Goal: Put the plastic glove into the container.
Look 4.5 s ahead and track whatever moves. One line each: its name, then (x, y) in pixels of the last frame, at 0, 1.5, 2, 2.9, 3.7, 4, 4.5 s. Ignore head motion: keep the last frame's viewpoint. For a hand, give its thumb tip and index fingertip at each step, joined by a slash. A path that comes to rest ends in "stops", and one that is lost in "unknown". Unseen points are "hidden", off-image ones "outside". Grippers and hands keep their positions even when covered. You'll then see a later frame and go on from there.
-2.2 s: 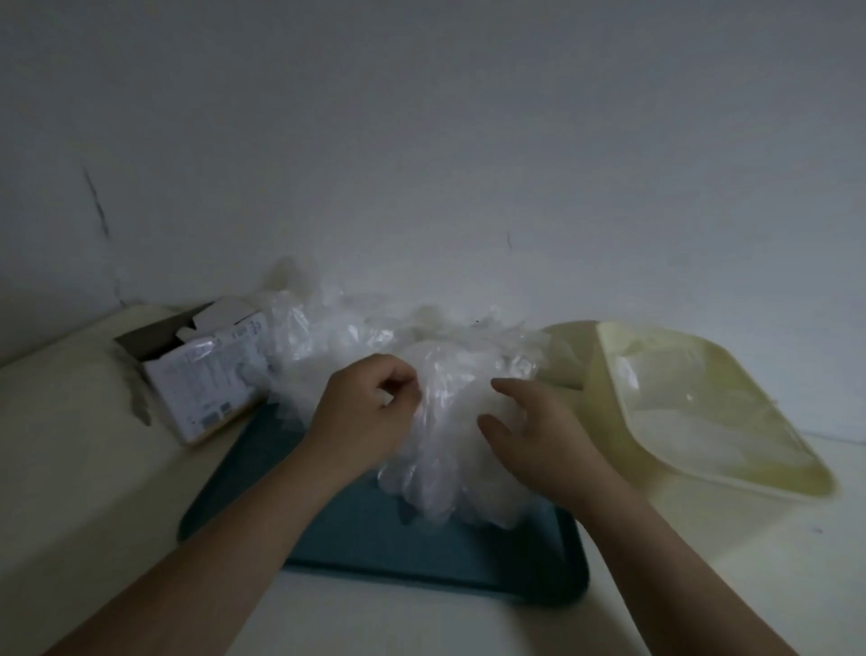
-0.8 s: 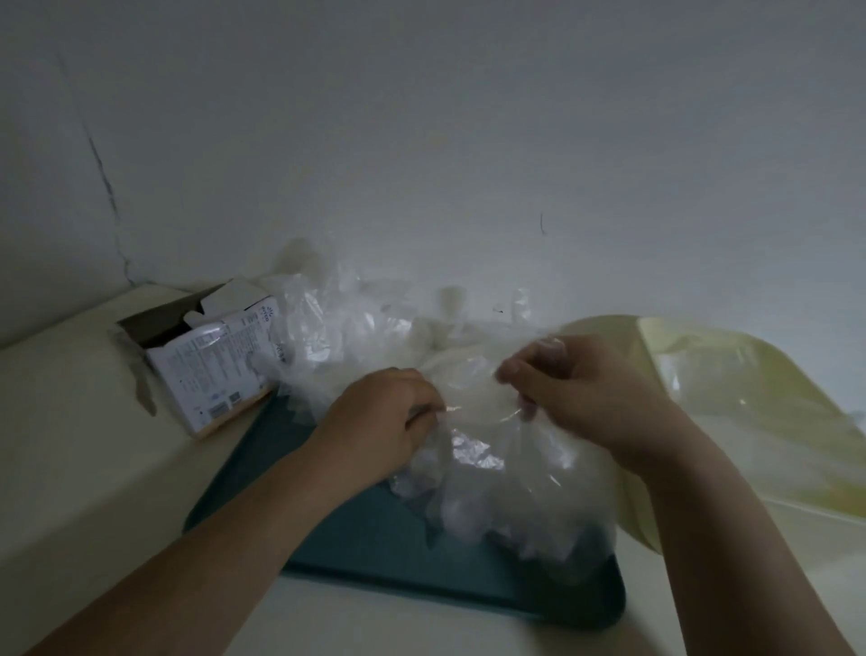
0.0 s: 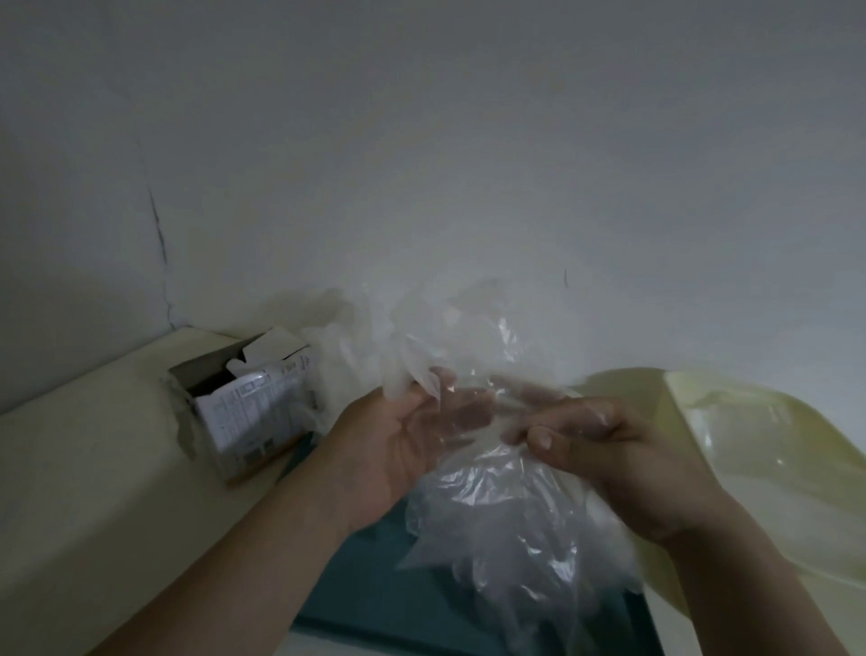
clear plastic glove: (528, 527) (843, 492) hidden hidden hidden hidden hidden
clear plastic glove: (453, 365) (631, 510) outside (747, 458) (782, 477) stops
clear plastic glove: hidden hidden hidden hidden (523, 482) (504, 469) (507, 376)
left hand: (445, 387)/(463, 388) (629, 426)/(602, 425) (822, 309)/(829, 316) (693, 369)/(676, 338) (483, 462)/(487, 469) (436, 365)/(452, 381) (481, 404)/(500, 403)
right hand: (525, 442)/(510, 439) (833, 374)/(824, 390) (753, 423)/(751, 428) (711, 517)/(684, 490) (554, 477)/(531, 435) (572, 389)/(556, 398) (534, 380)/(510, 388)

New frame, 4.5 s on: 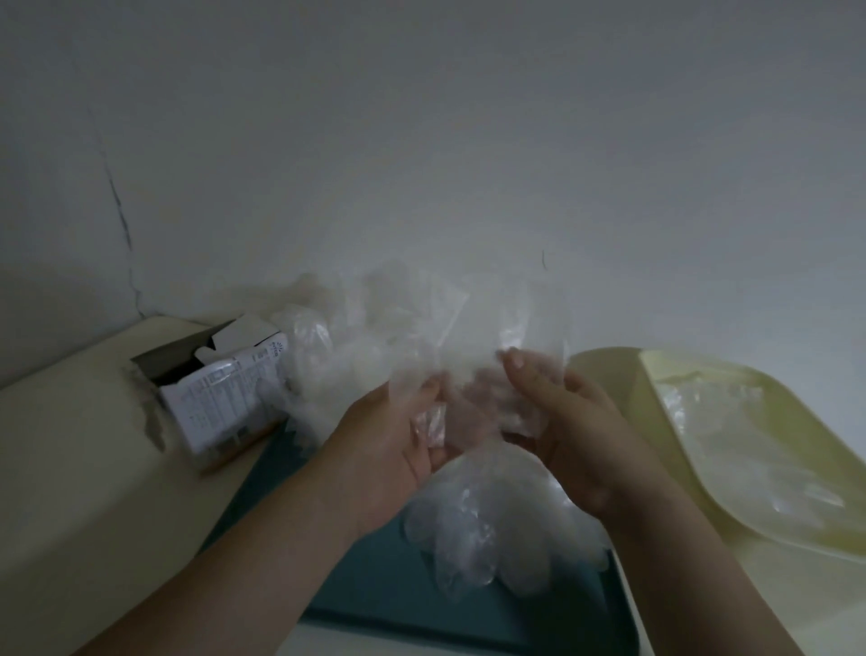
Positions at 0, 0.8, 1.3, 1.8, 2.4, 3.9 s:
clear plastic glove: (480, 358) (471, 478) (513, 454) (524, 529) (517, 564) (543, 577)
clear plastic glove: hidden hidden hidden (402, 440) (387, 493) (422, 545)
left hand: (455, 387)/(474, 385) (424, 417)/(430, 414) (454, 495)/(465, 478) (402, 377)/(407, 387) (426, 446)/(430, 426) (437, 495)/(456, 506)
right hand: (508, 362)/(485, 371) (542, 352)/(515, 380) (531, 379)/(521, 370) (503, 439)/(493, 454) (491, 481)/(488, 489) (558, 480)/(514, 453)

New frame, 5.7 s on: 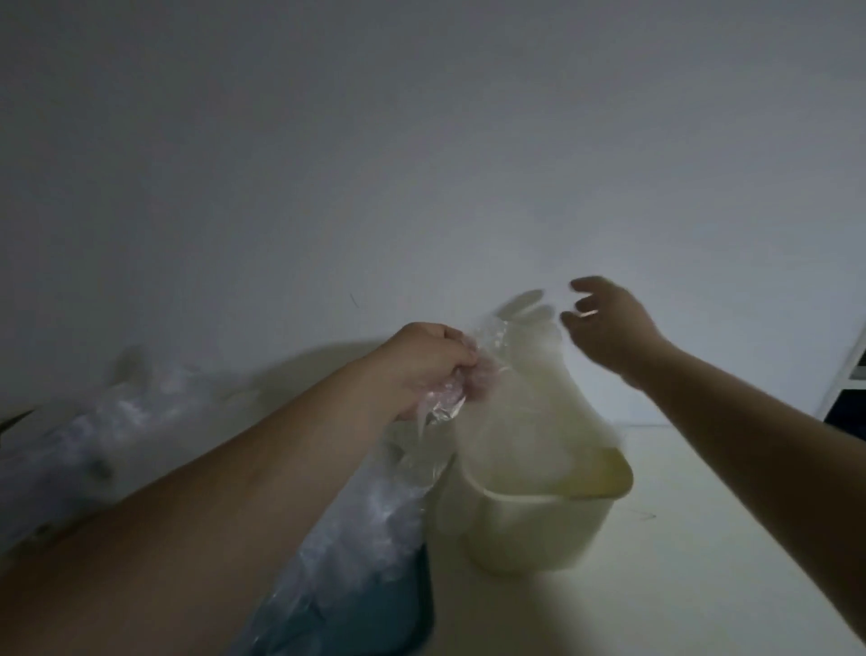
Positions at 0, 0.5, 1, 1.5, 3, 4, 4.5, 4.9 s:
clear plastic glove: (514, 399) (503, 406) (524, 434) stops
clear plastic glove: hidden hidden hidden (253, 592) (263, 496) (353, 564) (326, 524) (313, 507)
clear plastic glove: hidden hidden hidden hidden hidden hidden (242, 450) (237, 428)
left hand: (466, 372)/(472, 360) (458, 349)/(456, 332) (325, 492)/(312, 500) (236, 560)/(204, 597) (204, 466)/(202, 470) (329, 478)/(334, 449) (204, 375)/(215, 379) (203, 397)/(209, 388)
right hand: (564, 315)/(568, 288) (465, 444)/(468, 406) (484, 425)/(479, 401) (320, 515)/(304, 486) (342, 396)/(344, 410) (338, 510)/(345, 525) (311, 459)/(314, 475) (312, 458)/(302, 464)

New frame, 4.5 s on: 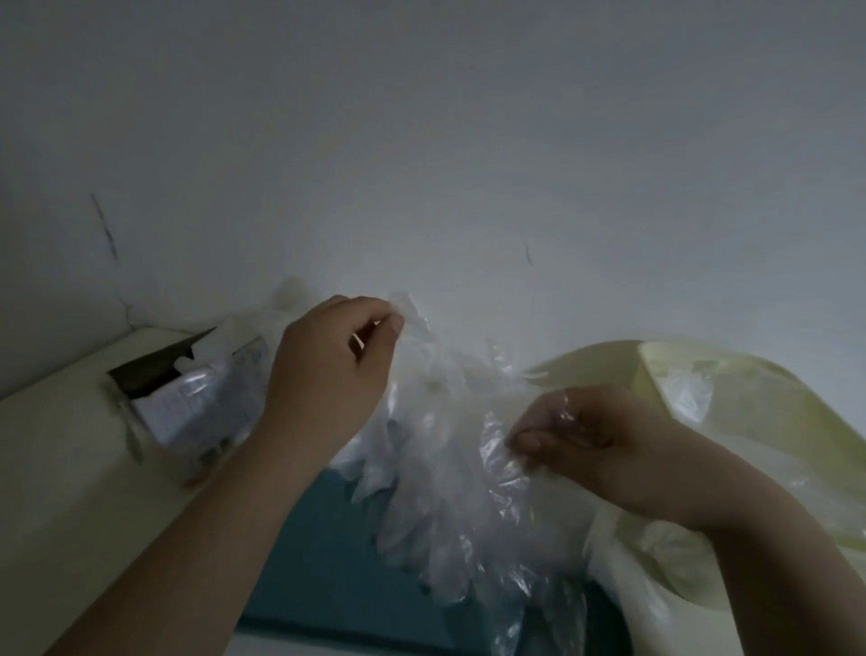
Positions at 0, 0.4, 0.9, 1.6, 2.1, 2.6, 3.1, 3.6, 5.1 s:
clear plastic glove: (534, 514) (535, 495) (509, 495) (521, 476) (500, 485) (503, 486) (537, 456) (780, 426) hidden
clear plastic glove: (426, 406) (429, 381) (435, 432) (428, 422) (429, 418) (429, 417) (431, 441) (710, 373) (803, 489)
left hand: (394, 316)/(404, 323) (397, 341)/(412, 333) (424, 357)/(435, 343) (409, 340)/(413, 362) (438, 366)/(451, 358) (432, 360)/(443, 361) (438, 362)/(458, 383) (613, 316)/(635, 326) (554, 444)/(552, 420)
right hand: (516, 434)/(515, 452) (534, 437)/(516, 440) (526, 394)/(510, 399) (538, 382)/(522, 381) (497, 404)/(482, 397) (508, 414)/(506, 417) (553, 351)/(544, 359) (798, 325)/(789, 335) (708, 438)/(680, 421)

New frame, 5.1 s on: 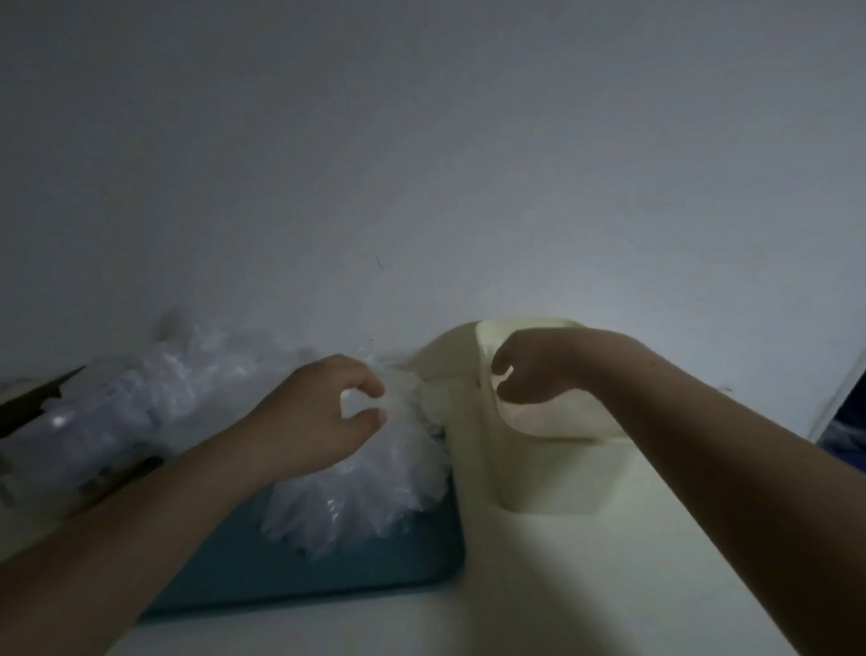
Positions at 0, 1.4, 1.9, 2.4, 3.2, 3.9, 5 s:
clear plastic glove: (548, 406) (576, 381) stops
clear plastic glove: hidden (307, 383) (291, 455) (295, 453) (336, 478) (316, 463) (362, 437)
clear plastic glove: hidden hidden hidden hidden hidden (265, 430) (287, 447)
left hand: (387, 411)/(389, 393) (273, 401)/(293, 377) (292, 401)/(269, 350) (277, 411)/(269, 402) (298, 481)/(303, 453) (242, 386)/(261, 349) (305, 375)/(322, 374)
right hand: (507, 385)/(499, 378) (336, 334)/(318, 354) (323, 389)/(328, 382) (363, 331)/(350, 367) (315, 426)/(323, 432) (310, 384)/(303, 369) (334, 355)/(343, 370)

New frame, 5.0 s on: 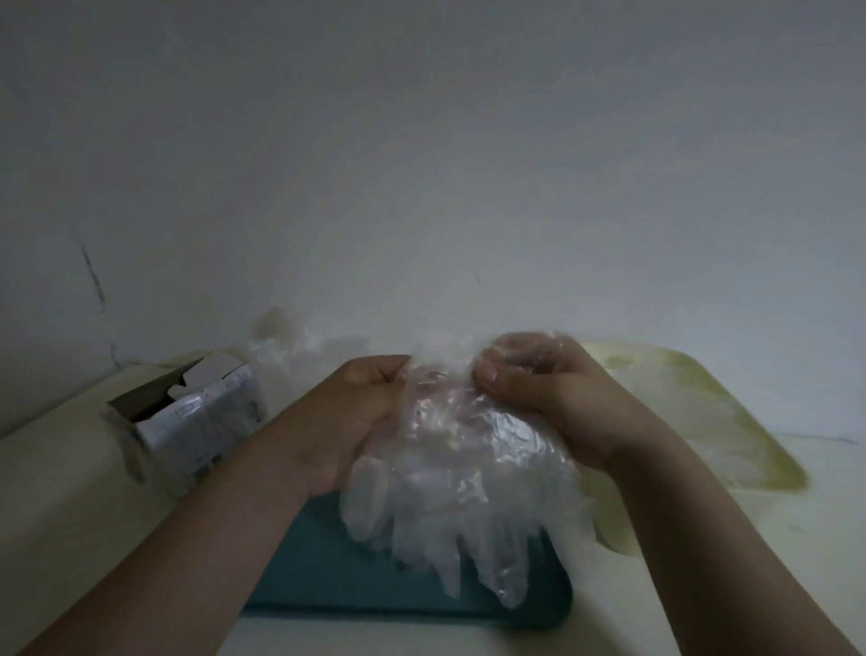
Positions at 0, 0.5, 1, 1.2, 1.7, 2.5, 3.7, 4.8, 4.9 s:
clear plastic glove: (501, 460) (672, 405) hidden hidden hidden hidden hidden hidden hidden
clear plastic glove: (419, 460) (548, 384) (670, 382) (673, 424) (634, 404) (670, 416) stops
clear plastic glove: hidden hidden hidden hidden hidden (429, 457) (427, 482) (456, 464) (447, 460)
left hand: (437, 388)/(455, 390) (554, 303)/(557, 314) (657, 344)/(644, 335) (653, 372)/(627, 362) (570, 356)/(576, 359) (402, 436)/(410, 434) (415, 416)/(414, 400) (371, 405)/(346, 412) (384, 409)/(352, 414)
right hand: (475, 373)/(481, 388) (661, 345)/(663, 354) (713, 319)/(713, 284) (737, 312)/(708, 304) (598, 459)/(588, 424) (458, 418)/(453, 412) (427, 418)/(422, 408) (425, 414)/(420, 407) (413, 420)/(411, 420)

